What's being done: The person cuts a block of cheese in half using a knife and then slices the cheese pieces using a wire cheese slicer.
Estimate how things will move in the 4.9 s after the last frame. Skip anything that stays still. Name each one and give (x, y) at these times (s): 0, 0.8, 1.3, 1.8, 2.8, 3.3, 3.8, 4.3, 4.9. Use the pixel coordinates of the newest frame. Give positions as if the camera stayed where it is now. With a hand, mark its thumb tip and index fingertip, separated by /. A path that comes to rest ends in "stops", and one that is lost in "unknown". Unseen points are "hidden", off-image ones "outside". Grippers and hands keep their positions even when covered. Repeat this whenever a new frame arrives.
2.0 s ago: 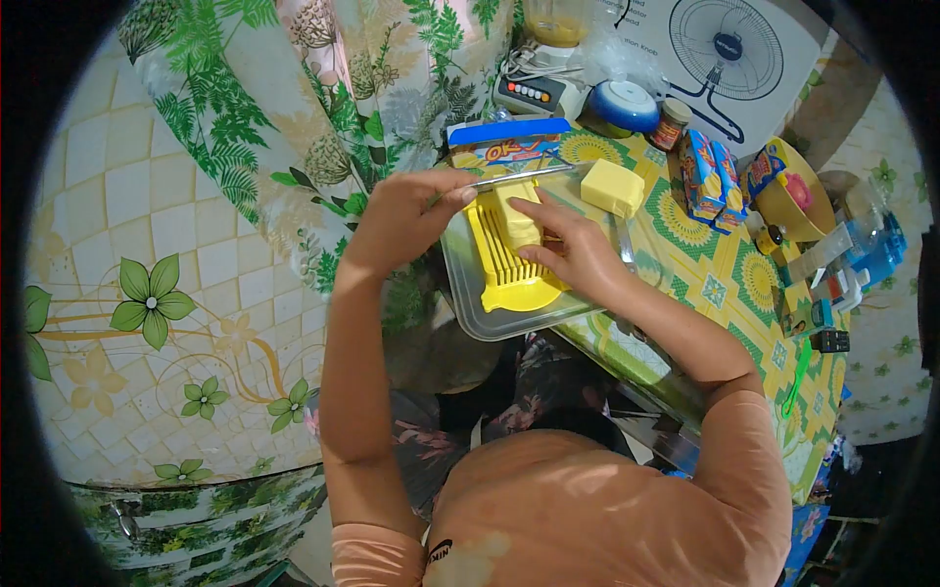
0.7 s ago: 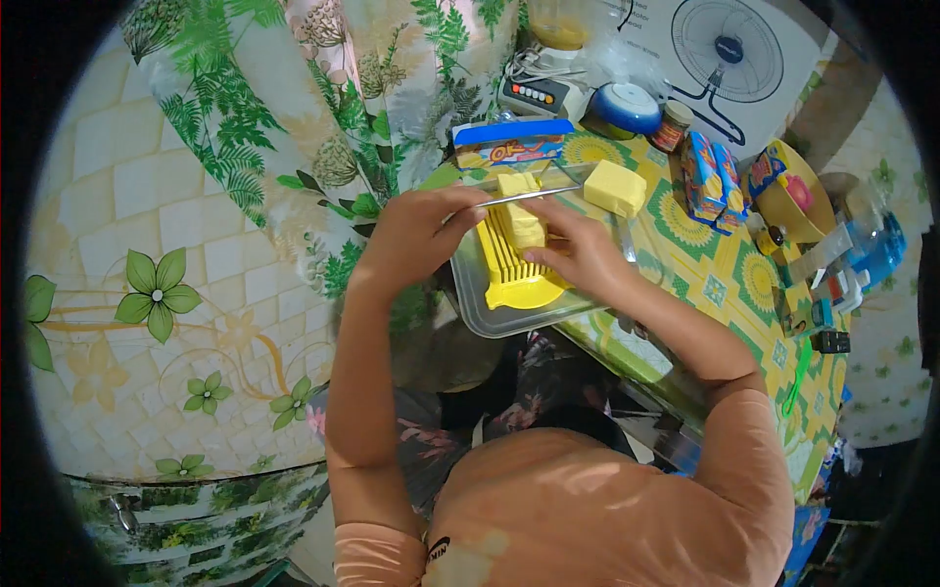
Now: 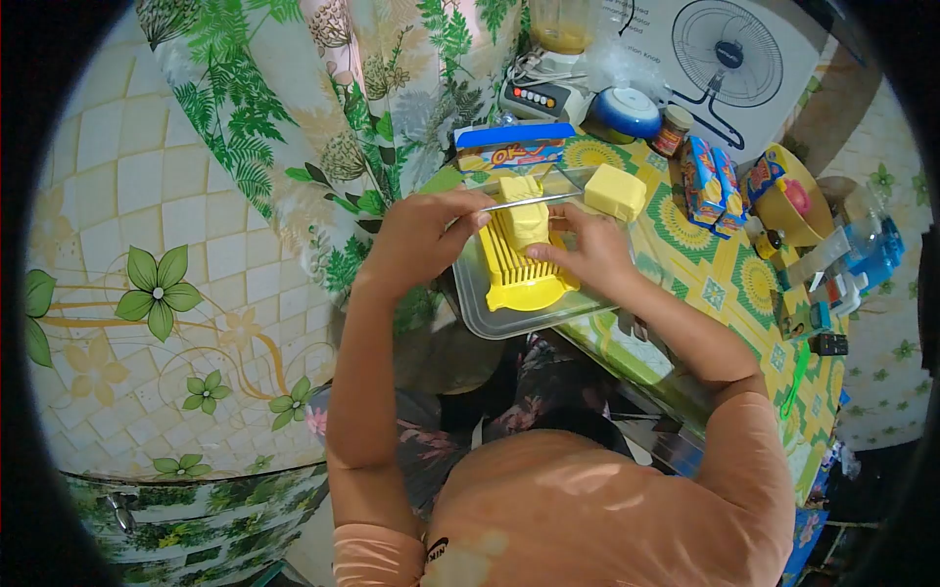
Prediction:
left hand: (481, 217)/(484, 203) (481, 242)/(484, 221) (480, 254)/(488, 232) (487, 265)/(493, 246) (485, 280)/(495, 261) (488, 284)/(495, 265) (489, 291)/(495, 271) (492, 297)/(499, 277) (492, 303)/(501, 281)
right hand: (528, 257)/(550, 217) (531, 254)/(553, 234) (531, 253)/(548, 227) (531, 255)/(544, 227) (578, 211)/(572, 177) (526, 240)/(497, 208) stops

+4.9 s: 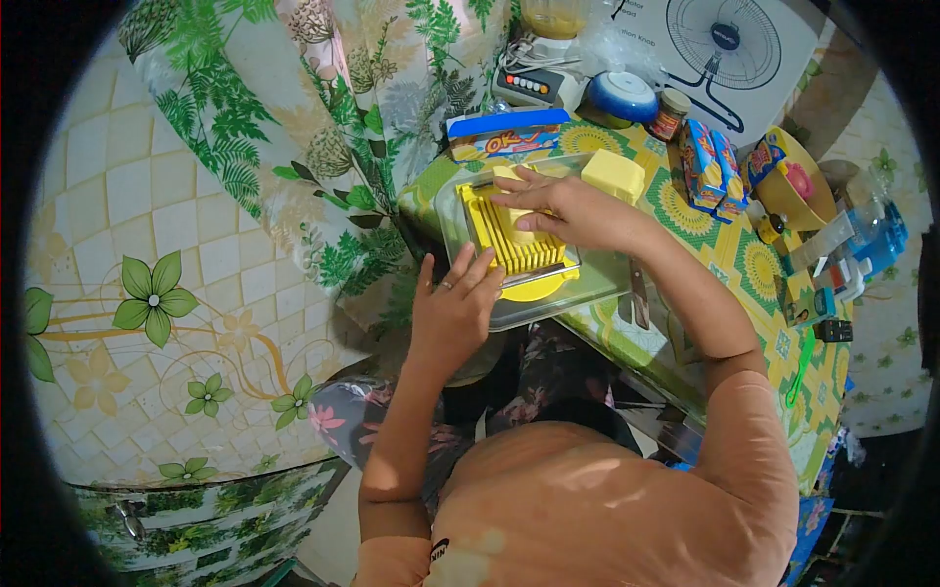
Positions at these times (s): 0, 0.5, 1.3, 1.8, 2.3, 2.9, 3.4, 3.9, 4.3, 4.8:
yellow cheese block half: (520, 205) (519, 205) (518, 205) (512, 198) (530, 186) (608, 155) (521, 213) (506, 218) (514, 216) (509, 211)
left hand: (490, 295)/(498, 272) (490, 296)/(496, 273) (496, 308)/(498, 284) (497, 307)/(497, 284) (497, 306)/(499, 284) (471, 231)/(479, 214) (460, 127)/(461, 129) stops

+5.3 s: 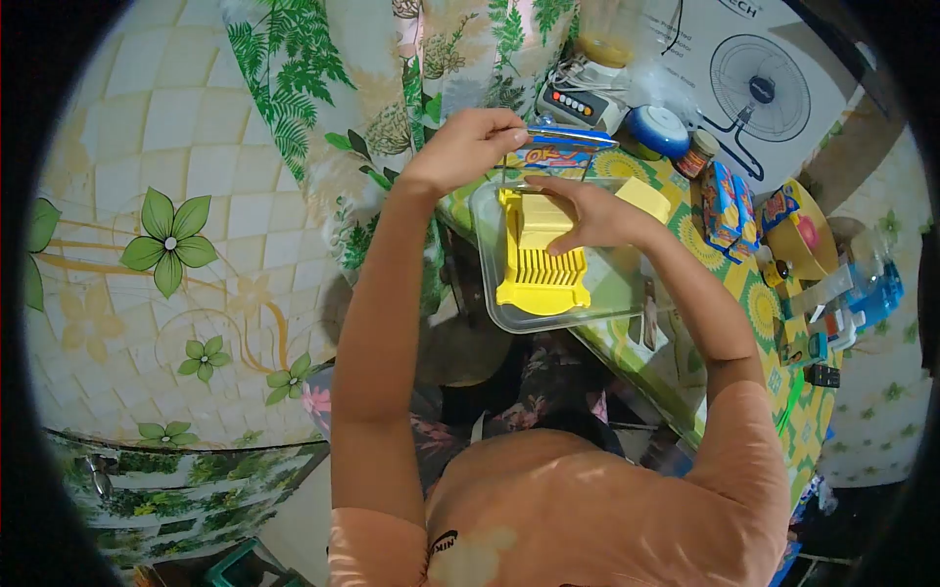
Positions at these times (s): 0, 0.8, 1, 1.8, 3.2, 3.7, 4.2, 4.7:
left hand: (523, 138)/(519, 141) (523, 138)/(520, 141) (522, 142)/(518, 145) (520, 184)/(525, 173) (520, 211)/(524, 195) (517, 222)/(522, 208) (518, 236)/(524, 217) (516, 240)/(524, 225)
right hand: (554, 251)/(528, 180) (549, 251)/(530, 180) (550, 256)/(535, 182) (559, 245)/(578, 202) (559, 242)/(580, 209) stops

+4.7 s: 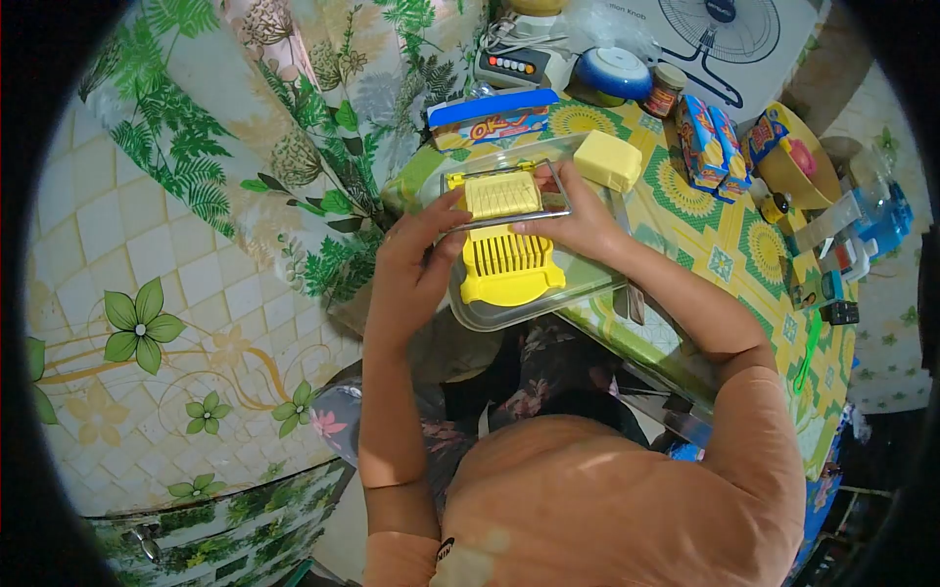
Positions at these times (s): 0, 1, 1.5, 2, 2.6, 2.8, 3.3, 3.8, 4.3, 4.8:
left hand: (457, 238)/(463, 219) (461, 253)/(464, 235) (466, 259)/(467, 241) (464, 266)/(468, 247) (467, 275)/(468, 254) (466, 273)/(469, 254) (467, 275)/(469, 256) (468, 279)/(469, 260) (468, 284)/(472, 263) (467, 291)/(472, 269)
right hand: (514, 229)/(541, 179) (514, 226)/(544, 184) (513, 228)/(542, 188) (513, 231)/(544, 188) (512, 234)/(546, 190) (512, 234)/(548, 191) (571, 227)/(559, 182) (547, 286)/(535, 266) (549, 282)/(537, 269) (552, 286)/(538, 275)

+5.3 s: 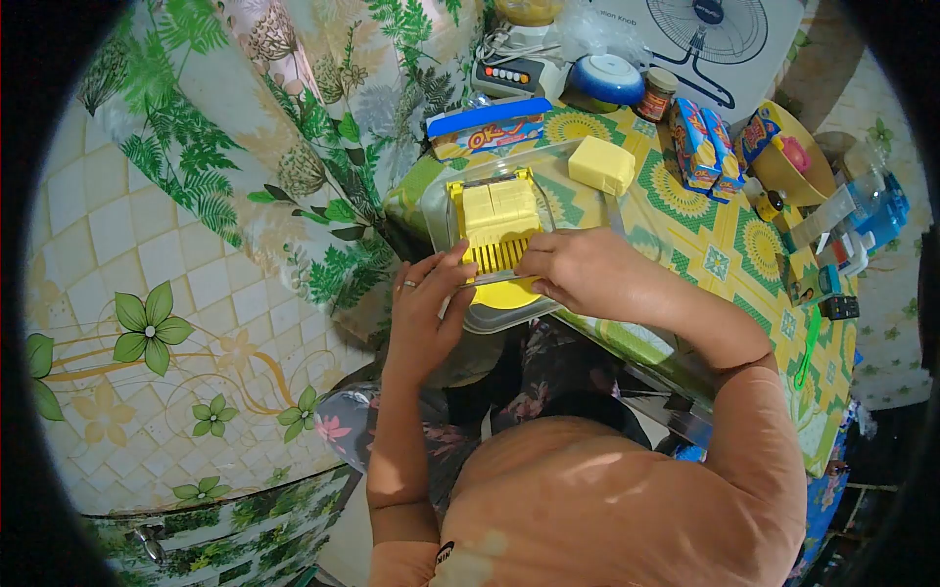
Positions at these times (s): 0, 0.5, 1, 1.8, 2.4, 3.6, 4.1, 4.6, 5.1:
yellow cheese block half: (499, 210) (499, 210) (499, 210) (499, 210) (491, 214) (489, 210) (489, 212) (498, 190) (502, 184)
left hand: (469, 292)/(471, 271) (470, 291)/(470, 269) (471, 297)/(470, 272) (474, 311)/(477, 288) stops
right hand: (540, 290)/(532, 275) (537, 291)/(533, 273) (537, 297)/(533, 279) (544, 309)/(538, 298) (520, 258)/(491, 173) (493, 253)/(462, 182) (490, 255)/(460, 189) (495, 211)/(466, 156) (520, 148)/(465, 155)

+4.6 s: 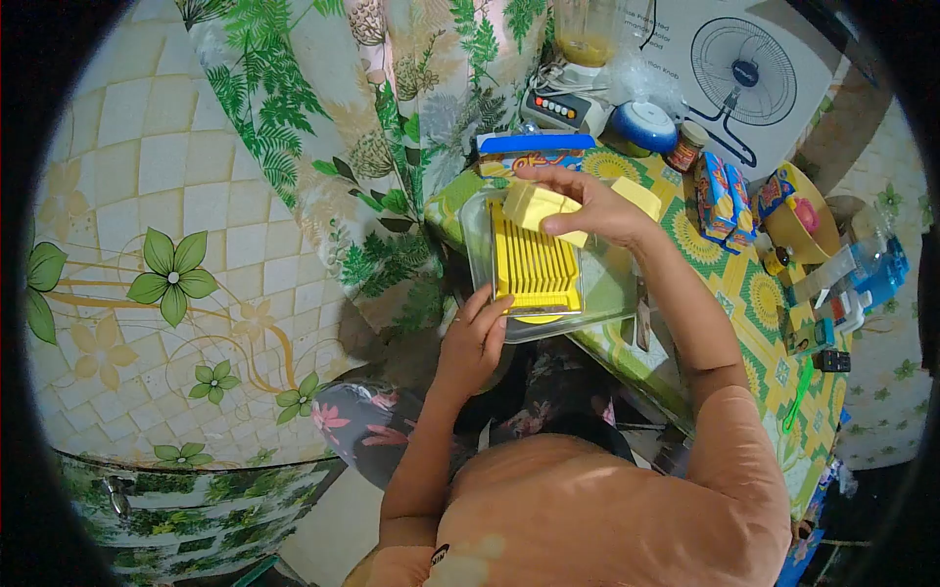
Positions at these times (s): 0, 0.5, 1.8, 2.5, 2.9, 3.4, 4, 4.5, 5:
yellow cheese block half: (542, 211) (547, 206) (582, 208) (608, 233) (616, 249) (611, 254) stops
metal knife: (642, 310) (642, 310) (642, 310) (642, 310) (682, 297) (675, 299) stops
left hand: (499, 322)/(505, 300) (500, 321)/(506, 299) (506, 322)/(493, 311) (510, 325)/(497, 317) (511, 324)/(496, 317) (510, 325)/(496, 317) (507, 321)/(496, 315) (506, 248)/(496, 236) (493, 156)/(476, 154)
right hand: (542, 229)/(518, 176) (574, 176)/(518, 174) (574, 213)/(549, 173) (597, 239)/(592, 201) (608, 270)/(599, 217) (613, 287)/(590, 217) (621, 223)/(627, 167) (622, 216)/(626, 162) (633, 199)/(642, 151)

